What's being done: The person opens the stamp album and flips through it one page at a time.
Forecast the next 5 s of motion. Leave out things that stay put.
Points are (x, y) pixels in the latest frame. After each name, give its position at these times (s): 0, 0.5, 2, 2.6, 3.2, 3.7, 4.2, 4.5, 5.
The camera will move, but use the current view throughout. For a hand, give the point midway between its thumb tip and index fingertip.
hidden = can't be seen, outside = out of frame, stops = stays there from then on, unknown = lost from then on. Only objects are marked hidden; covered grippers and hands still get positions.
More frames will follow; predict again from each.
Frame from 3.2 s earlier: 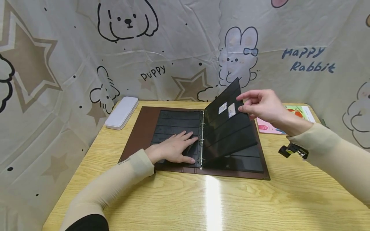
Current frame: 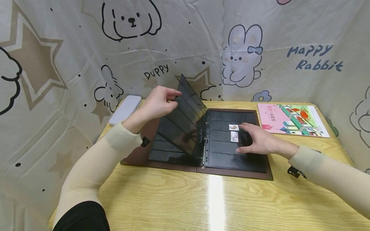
black album page with two pale stamps: (184, 123) (180, 126) (179, 136) stops
left hand: (179, 99) (165, 108) (159, 131) (158, 130) (171, 130) (193, 138) (196, 145) unknown
right hand: (235, 137) (236, 143) (237, 145) (239, 140) (242, 125) stops

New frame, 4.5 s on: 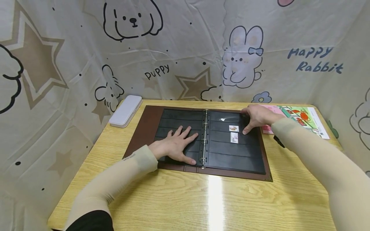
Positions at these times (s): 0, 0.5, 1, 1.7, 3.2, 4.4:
black album page with two white picture stamps: (234, 141) (234, 140) (234, 140) (235, 139) (235, 135) (233, 127)
right hand: (240, 123) (240, 124) (240, 120) (248, 125) (252, 131) (244, 114)

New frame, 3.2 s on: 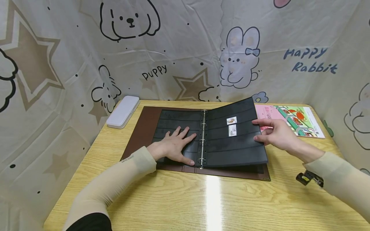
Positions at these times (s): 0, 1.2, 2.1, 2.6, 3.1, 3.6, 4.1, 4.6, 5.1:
black album page with two white picture stamps: (233, 135) (231, 127) (223, 126) (217, 129) (213, 130) (197, 130) (192, 126) (189, 123) (185, 122)
right hand: (249, 130) (242, 114) (222, 102) (214, 101) (207, 103) (204, 107) (214, 115) (230, 130) (236, 141)

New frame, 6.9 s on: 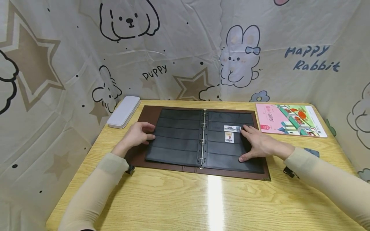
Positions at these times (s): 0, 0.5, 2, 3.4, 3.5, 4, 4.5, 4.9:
left hand: (156, 132) (170, 130) unknown
right hand: (237, 144) (238, 135) (241, 121) (245, 114) (245, 116) (250, 127) (252, 135) (252, 131)

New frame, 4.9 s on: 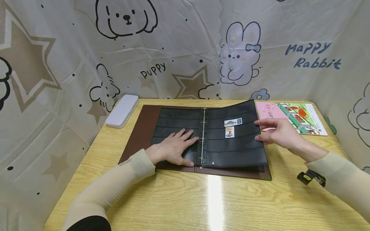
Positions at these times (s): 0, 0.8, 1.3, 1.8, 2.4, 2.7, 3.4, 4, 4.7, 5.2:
black album page with a long stamp and an orange stamp: (233, 135) (232, 130) (230, 126) (227, 125) (220, 127) (217, 130) (202, 127) (198, 127) (186, 122) (178, 124)
right hand: (252, 130) (248, 119) (243, 109) (235, 105) (222, 103) (216, 103) (219, 108) (234, 136) (237, 144) (237, 145)

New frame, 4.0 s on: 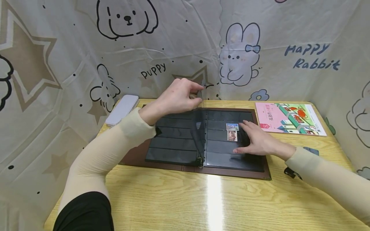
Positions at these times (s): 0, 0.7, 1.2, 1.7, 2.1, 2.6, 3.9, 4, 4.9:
black album page with a long stamp and an orange stamp: (198, 126) (186, 122) (178, 124) (175, 131) (176, 135) stops
left hand: (202, 95) (186, 95) (166, 104) (157, 119) (156, 127) (157, 130) (190, 138) (192, 140) (193, 144)
right hand: (234, 136) (236, 144) (236, 145) unknown

